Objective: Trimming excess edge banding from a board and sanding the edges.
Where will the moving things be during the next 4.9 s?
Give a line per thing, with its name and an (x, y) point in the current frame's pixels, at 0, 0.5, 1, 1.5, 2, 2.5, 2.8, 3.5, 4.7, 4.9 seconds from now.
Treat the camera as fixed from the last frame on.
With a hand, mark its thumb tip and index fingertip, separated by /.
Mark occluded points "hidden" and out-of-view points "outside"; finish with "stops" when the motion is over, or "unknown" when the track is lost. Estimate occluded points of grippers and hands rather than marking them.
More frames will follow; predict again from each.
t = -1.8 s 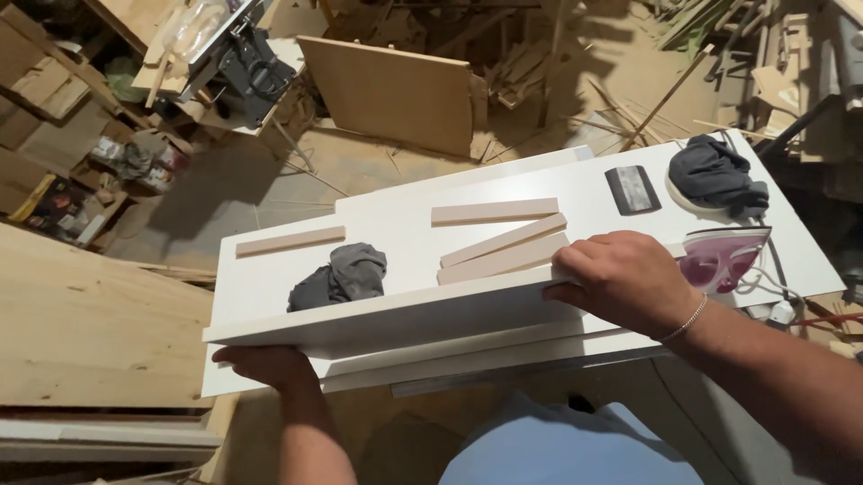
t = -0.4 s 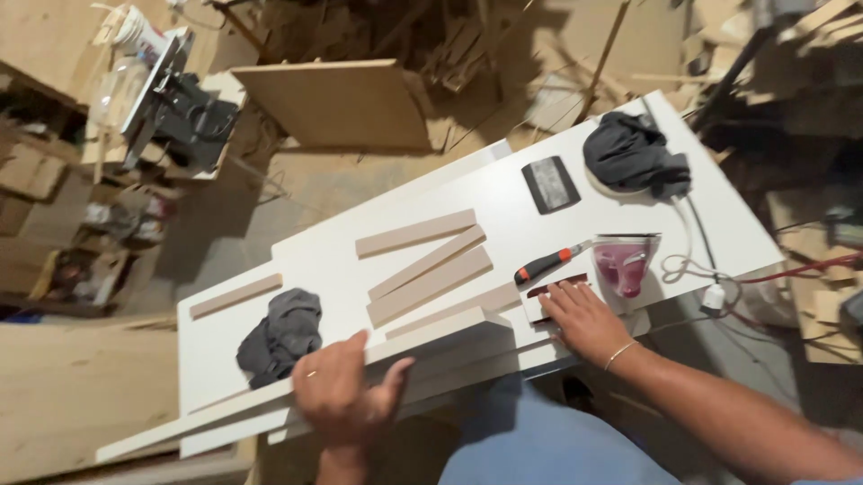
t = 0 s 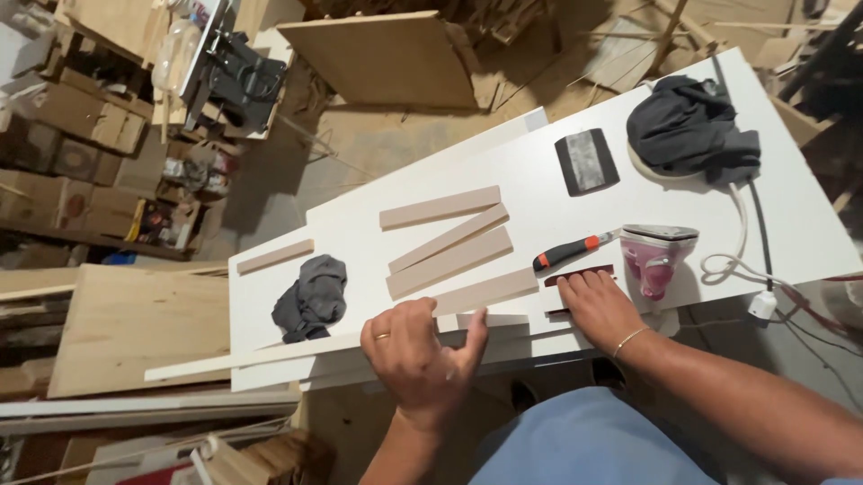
white laminated board: (330, 346) (353, 345) (349, 339) (336, 341) (338, 336) (344, 333) (345, 332) (340, 338) (314, 345) (307, 351)
white sanding block with dark sandpaper: (580, 291) (581, 296) (577, 296) (510, 310) (518, 290) (499, 317) (481, 351) (497, 335) (457, 344) (479, 278)
left hand: (478, 308)/(432, 311) (470, 319)/(445, 325) (439, 338)/(416, 320) (446, 340)/(414, 323) (448, 338)/(418, 322) (450, 340)/(421, 322) (449, 339)/(421, 322) (451, 348)/(422, 329) (414, 336)/(413, 323) (449, 349)/(408, 334)
right hand: (578, 300)/(563, 283) (573, 299)/(558, 291) (580, 300)/(572, 296) (510, 342)/(500, 285) (514, 319)/(511, 266) (508, 338)/(502, 303) (494, 357)/(484, 348) (513, 343)/(498, 324) (478, 364)/(457, 334) (488, 308)/(475, 268)

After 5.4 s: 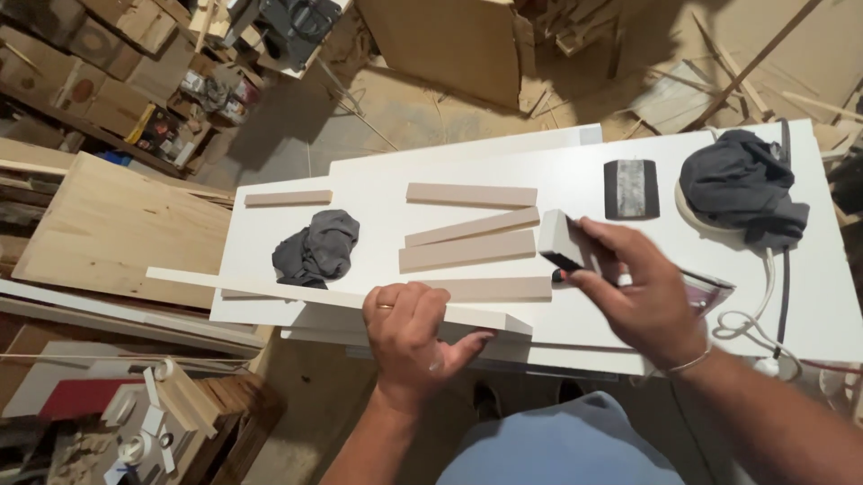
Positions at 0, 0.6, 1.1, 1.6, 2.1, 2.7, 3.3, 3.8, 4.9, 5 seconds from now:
white laminated board: (337, 299) (361, 293) (328, 308) (325, 315) (353, 308) (323, 302) (359, 294) (333, 331) (219, 271) (229, 272)
white sanding block with dark sandpaper: (577, 249) (509, 319) (533, 308) (575, 309) (579, 306) (529, 282) (580, 320) (587, 311) stops
left hand: (488, 337)/(444, 315) (492, 329)/(448, 308) (489, 343)/(438, 321) (506, 318)/(479, 336) (530, 316)/(484, 288) (503, 329)/(446, 294) (514, 308)/(488, 313) (369, 352)/(358, 328) (147, 311)/(124, 347) (196, 312)/(183, 313)
right hand: (573, 277)/(585, 222) (524, 350)/(518, 320) (541, 341)/(528, 315) (574, 338)/(573, 305) (584, 333)/(587, 297) (536, 318)/(519, 284) (576, 331)/(565, 312) (525, 359)/(524, 325) (374, 294)/(432, 239) (322, 284)/(370, 242)

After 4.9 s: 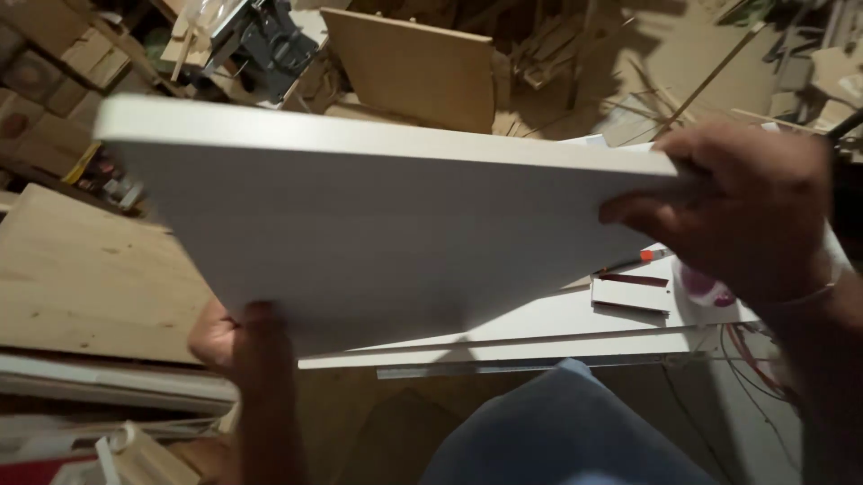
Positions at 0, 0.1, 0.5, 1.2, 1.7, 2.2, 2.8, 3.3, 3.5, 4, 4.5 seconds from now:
white laminated board: (391, 229) (383, 237) (387, 254) (425, 255) (542, 239) (701, 188) (688, 225) (691, 251) (702, 253) (689, 246) (672, 249)
white sanding block with dark sandpaper: (630, 294) (630, 294) (630, 294) (630, 294) (630, 294) (630, 294) (620, 295) (704, 184) (776, 126) (724, 144) (724, 140)
left hand: (261, 299)/(241, 341) (288, 309)/(276, 311) (296, 313)/(329, 321) (230, 238)/(215, 271) (438, 209)/(402, 212) (727, 149)/(680, 167) (726, 169)/(599, 197) (750, 193)/(597, 218) (768, 182)/(609, 212) (751, 186)/(603, 205) (726, 210)/(592, 205)
right hand: (596, 222)/(662, 158) (561, 209)/(640, 148) (453, 242)/(539, 211) (680, 198)/(705, 117) (638, 244)/(644, 187) (633, 321)/(629, 283) (637, 301)/(617, 284) (749, 219)/(757, 158) outside (774, 185)/(817, 123) (784, 172)/(799, 117)

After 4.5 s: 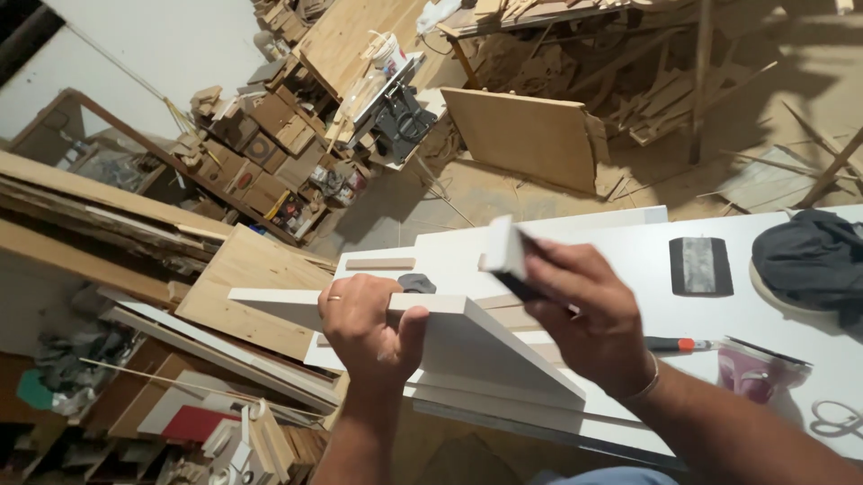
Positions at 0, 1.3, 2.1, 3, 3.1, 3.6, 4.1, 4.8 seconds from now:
white laminated board: (425, 344) (443, 334) (442, 328) (440, 328) (444, 328) (445, 326) (441, 329) (431, 342)
white sanding block with dark sandpaper: (526, 265) (452, 293) (509, 263) (512, 254) (479, 283) (498, 257) (485, 290) (470, 311)
left hand: (429, 325)/(401, 304) (414, 291)/(403, 307) (426, 302)/(406, 296) (423, 303)/(405, 300) (426, 302)/(406, 296) (427, 302)/(408, 295) (426, 303)/(408, 296) (420, 307)/(403, 304)
right hand: (527, 300)/(530, 262) (486, 322)/(469, 297) (520, 294)/(523, 265) (519, 286)/(523, 251) (503, 317)/(495, 282) (509, 286)/(510, 258) (510, 319)/(506, 294) (502, 340)/(482, 313)

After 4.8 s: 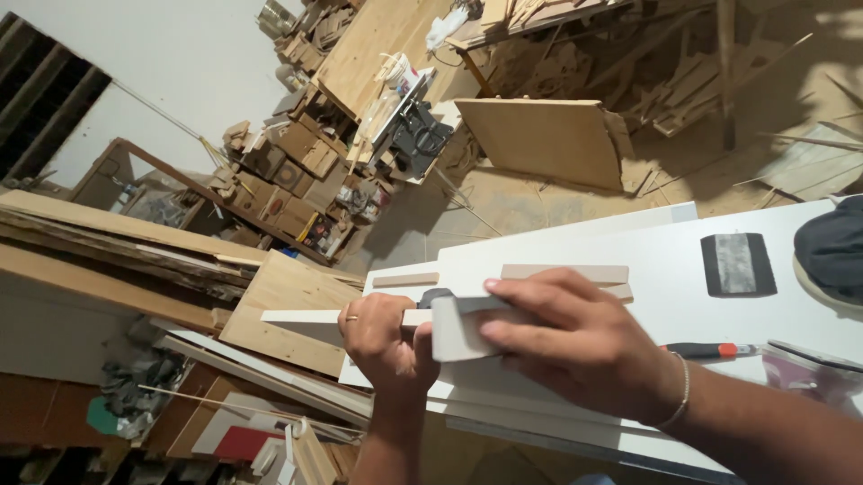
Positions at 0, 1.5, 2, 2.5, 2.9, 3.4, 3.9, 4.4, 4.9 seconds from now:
white laminated board: (442, 361) (449, 363) (415, 377) (426, 373) (438, 379) (430, 381) (428, 385) (414, 388) (406, 377)
white sanding block with dark sandpaper: (479, 327) (544, 288) (576, 317) (630, 361) (649, 365) (656, 383) (651, 399) (645, 400) (657, 403)
left hand: (427, 328)/(415, 324) (429, 340)/(416, 330) (437, 362)/(419, 329) (437, 326)/(421, 280) (496, 323)/(433, 281) (440, 329)/(416, 281) (482, 347)/(447, 309) (450, 358)/(452, 317) (471, 360)/(457, 327)
right hand: (510, 357)/(488, 330) (561, 316)/(540, 280) (614, 344)/(578, 306) (645, 383)/(616, 348) (662, 392)/(637, 355) (670, 401)/(650, 370) (665, 413)/(642, 384) (658, 416)/(634, 389) (664, 421)/(657, 393)

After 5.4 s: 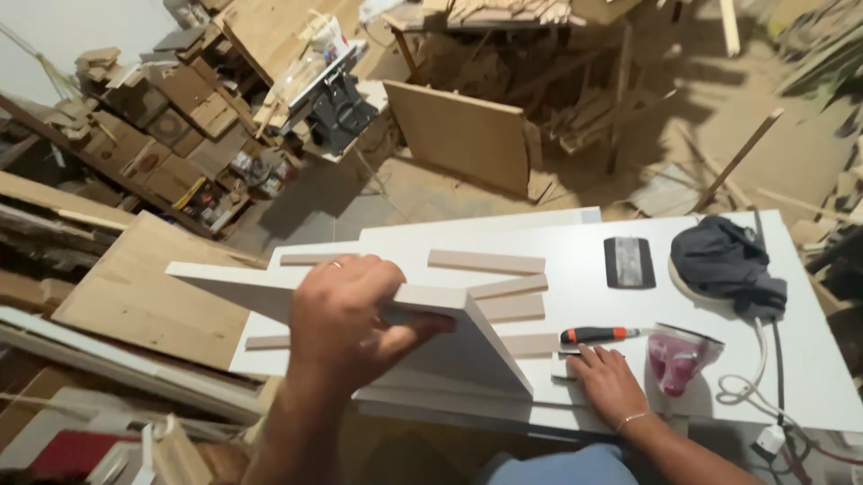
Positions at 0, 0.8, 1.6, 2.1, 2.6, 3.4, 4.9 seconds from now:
white laminated board: (371, 330) (294, 313) (311, 308) (303, 316) (302, 321) (282, 319) (313, 387)
left hand: (457, 326)/(384, 311) (445, 304)/(393, 302) (438, 310)/(390, 303) (439, 316)/(392, 307) (441, 327)/(387, 311) (450, 327)/(394, 311) (454, 402)/(381, 391)
right hand: (584, 377)/(571, 361) (477, 309)/(497, 314) (483, 323)/(500, 324) (463, 321)/(483, 348) (472, 327)/(484, 347) (444, 334)/(463, 282) (449, 391)/(438, 371)

